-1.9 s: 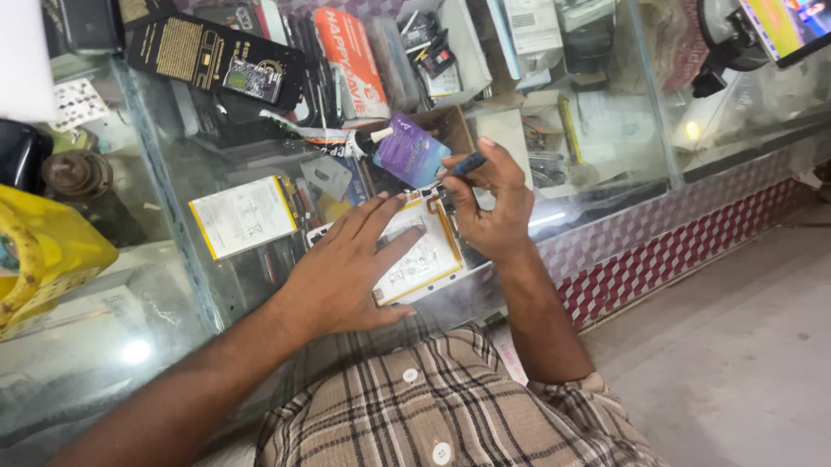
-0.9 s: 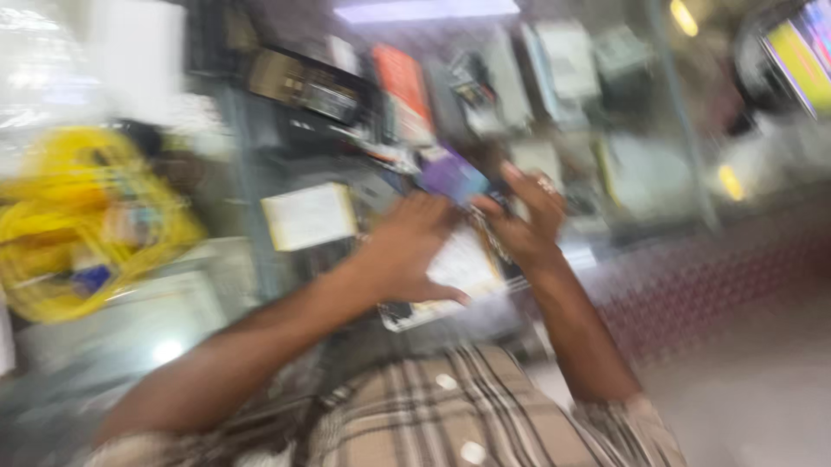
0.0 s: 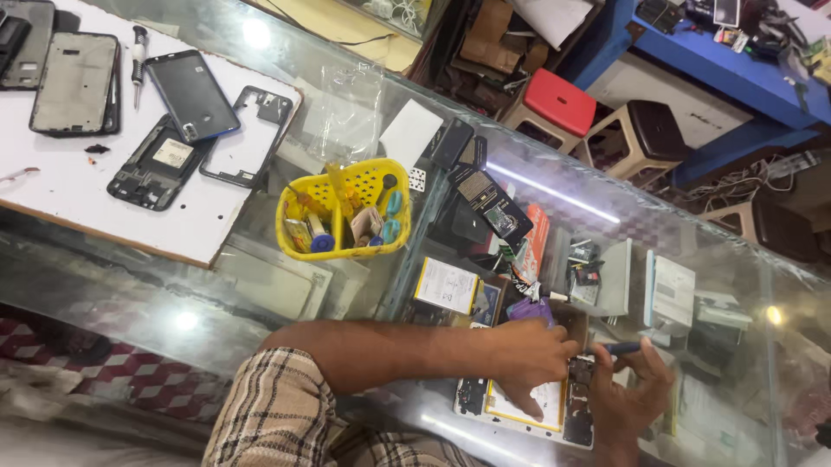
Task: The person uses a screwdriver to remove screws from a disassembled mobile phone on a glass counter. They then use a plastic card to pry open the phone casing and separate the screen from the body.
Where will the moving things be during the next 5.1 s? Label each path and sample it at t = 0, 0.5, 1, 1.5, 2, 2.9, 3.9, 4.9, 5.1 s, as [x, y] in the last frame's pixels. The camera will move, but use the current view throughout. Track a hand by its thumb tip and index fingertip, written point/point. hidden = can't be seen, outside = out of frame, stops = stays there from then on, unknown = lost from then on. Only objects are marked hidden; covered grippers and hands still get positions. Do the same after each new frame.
blue-handled screwdriver: [613, 350] [604, 351] [608, 352] [616, 358] [617, 353] [586, 357] [612, 359] [589, 355] [580, 357]
opened white tablet: [522, 402] [519, 395] [522, 391] [524, 391] [524, 391] [502, 389] [499, 387] [504, 392] [502, 393]
left hand: [531, 418]/[536, 368] [536, 416]/[537, 368] [538, 417]/[541, 364] [550, 401]/[552, 359] [547, 401]/[544, 360] [514, 400]/[540, 354] [509, 399]/[540, 354] [510, 401]/[539, 352] [503, 413]/[530, 354]
right hand: [600, 353]/[641, 348] [595, 349]/[616, 337] [607, 340]/[647, 339] [601, 340]/[661, 346] [601, 346]/[656, 342] [570, 354]/[621, 348] [597, 360]/[651, 367] [568, 352]/[621, 348] [559, 350]/[620, 350]

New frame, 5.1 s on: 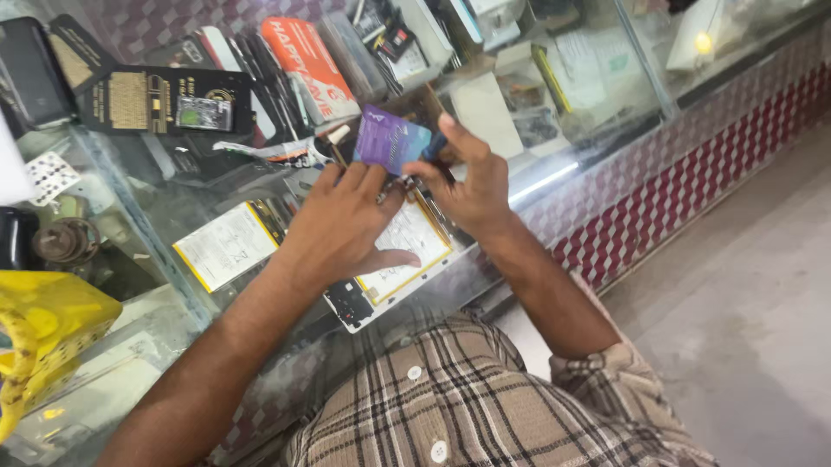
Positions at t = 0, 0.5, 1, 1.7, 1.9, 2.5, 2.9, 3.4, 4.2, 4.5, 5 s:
blue-handled screwdriver: [430, 154] [420, 150] [418, 138] [411, 138] [413, 141] [411, 141] [414, 135] [414, 145] [427, 134] [485, 107] [457, 123]
left hand: [412, 265]/[391, 194] [406, 267]/[393, 186] [401, 256]/[393, 182] [412, 249]/[386, 187] [413, 245]/[385, 186] [407, 243]/[384, 189] [406, 247]/[390, 188] [414, 265]/[393, 188] [411, 255]/[397, 187] [414, 254]/[401, 187] [411, 248]/[407, 188]
right hand: [412, 164]/[452, 115] [401, 162]/[439, 107] [401, 154]/[435, 95] [394, 155]/[425, 98] [396, 153]/[427, 98] [406, 152]/[423, 101] [404, 149]/[428, 97] [400, 167]/[436, 108] [410, 160]/[446, 96] [457, 120]/[523, 58] [435, 140]/[481, 76]

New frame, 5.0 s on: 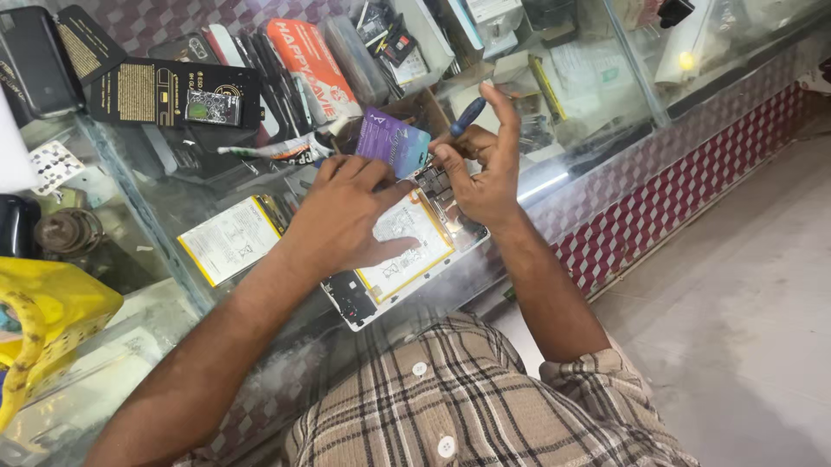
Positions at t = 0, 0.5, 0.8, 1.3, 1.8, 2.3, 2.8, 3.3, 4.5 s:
blue-handled screwdriver: [460, 126] [457, 129] [448, 134] [449, 138] [435, 157] [432, 159] [486, 134] [502, 120] [546, 114]
opened white tablet: [400, 248] [393, 245] [393, 246] [398, 246] [400, 244] [400, 244] [404, 241] [395, 242] [386, 218]
left hand: [412, 248]/[409, 188] [406, 241]/[402, 174] [404, 244]/[398, 182] [411, 245]/[403, 180] [413, 244]/[399, 173] [411, 244]/[395, 169] [415, 244]/[399, 185] [441, 281]/[413, 166] [419, 260]/[416, 165]
right hand: [438, 142]/[484, 80] [436, 147]/[484, 88] [428, 153]/[471, 95] [431, 155]/[474, 99] [418, 168]/[455, 126] [419, 173]/[450, 135] [467, 135]/[524, 101] [487, 117]/[547, 81] [535, 100]/[610, 72]

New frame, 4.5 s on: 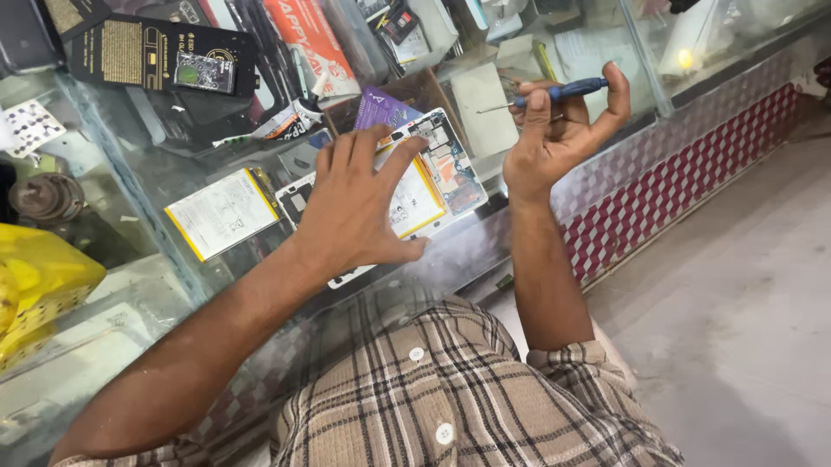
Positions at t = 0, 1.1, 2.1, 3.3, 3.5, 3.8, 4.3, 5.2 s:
blue-handled screwdriver: [552, 95] [506, 172] [476, 174] [403, 114] [400, 112] [397, 99] [389, 75] [382, 98]
crumpled glue tube: [279, 126] [279, 126] [279, 126] [266, 119] [267, 117] [284, 118] [289, 151] [279, 146]
white battery with yellow edges: [222, 214] [222, 214] [222, 214] [222, 214] [222, 214] [222, 214] [243, 212] [167, 200]
left hand: [416, 244]/[416, 144] [364, 292]/[348, 207] [384, 278]/[359, 201] [259, 129]/[249, 106] [266, 136]/[248, 98] [282, 160]/[246, 91] [293, 229]/[255, 136] [282, 178]/[261, 117]
right hand: [542, 80]/[620, 52] [488, 173]/[543, 140] [461, 184]/[505, 138] [390, 136]/[398, 74] [390, 133]/[397, 71] [388, 120]/[391, 56] [381, 99]/[380, 30] [378, 121]/[379, 41]

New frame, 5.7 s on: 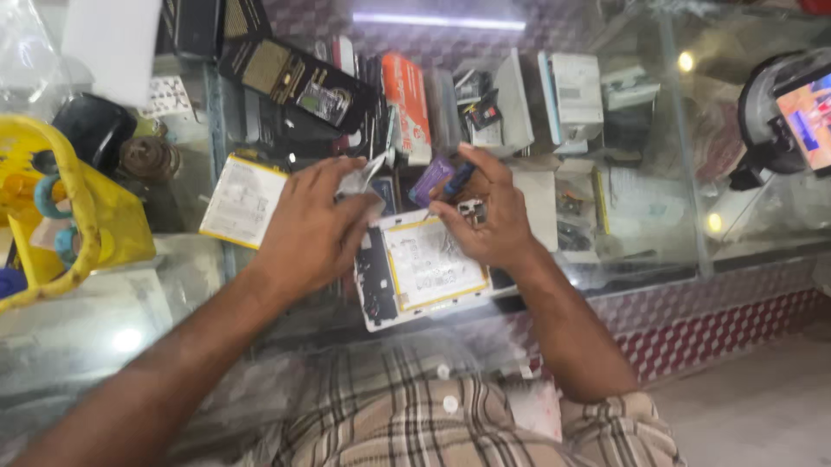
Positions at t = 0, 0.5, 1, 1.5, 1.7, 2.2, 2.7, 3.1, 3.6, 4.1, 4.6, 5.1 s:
blue-handled screwdriver: [454, 184] [458, 184] [418, 202] [404, 221] hidden hidden hidden hidden [392, 189] [388, 198] [399, 185] [388, 186]
opened white tablet: [435, 263] [435, 263] [435, 263] [440, 264] [438, 270] [429, 264] [417, 256] [436, 259] [445, 259] stops
crumpled glue tube: [364, 175] [362, 161] [343, 174] stops
left hand: [365, 219]/[372, 197] [356, 203]/[373, 183] [361, 238]/[360, 221] [371, 259]/[362, 238] [369, 269]/[357, 251] [343, 259]/[328, 237] [328, 247]/[326, 228] [336, 252]/[343, 233] [353, 249]/[359, 229] [358, 255]/[368, 232] stops
right hand: [435, 205]/[469, 146] [432, 200]/[482, 142] [404, 219]/[432, 173] [382, 238]/[408, 200] [381, 241]/[391, 191] [350, 236]/[373, 196] [349, 215]/[371, 174] [360, 218]/[371, 183] [370, 213]/[399, 170] [381, 215]/[395, 177] [380, 207]/[409, 158] [378, 209]/[389, 158]

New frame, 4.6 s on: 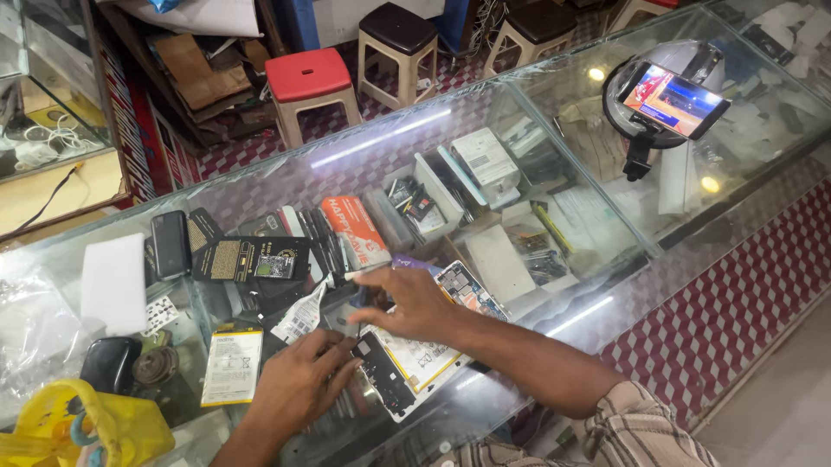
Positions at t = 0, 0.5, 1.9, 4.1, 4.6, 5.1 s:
opened white tablet: [426, 341] [426, 342] [418, 345] hidden hidden [397, 323]
right hand: [354, 322]/[359, 275] [353, 324]/[343, 282] [354, 323]/[341, 274] unknown

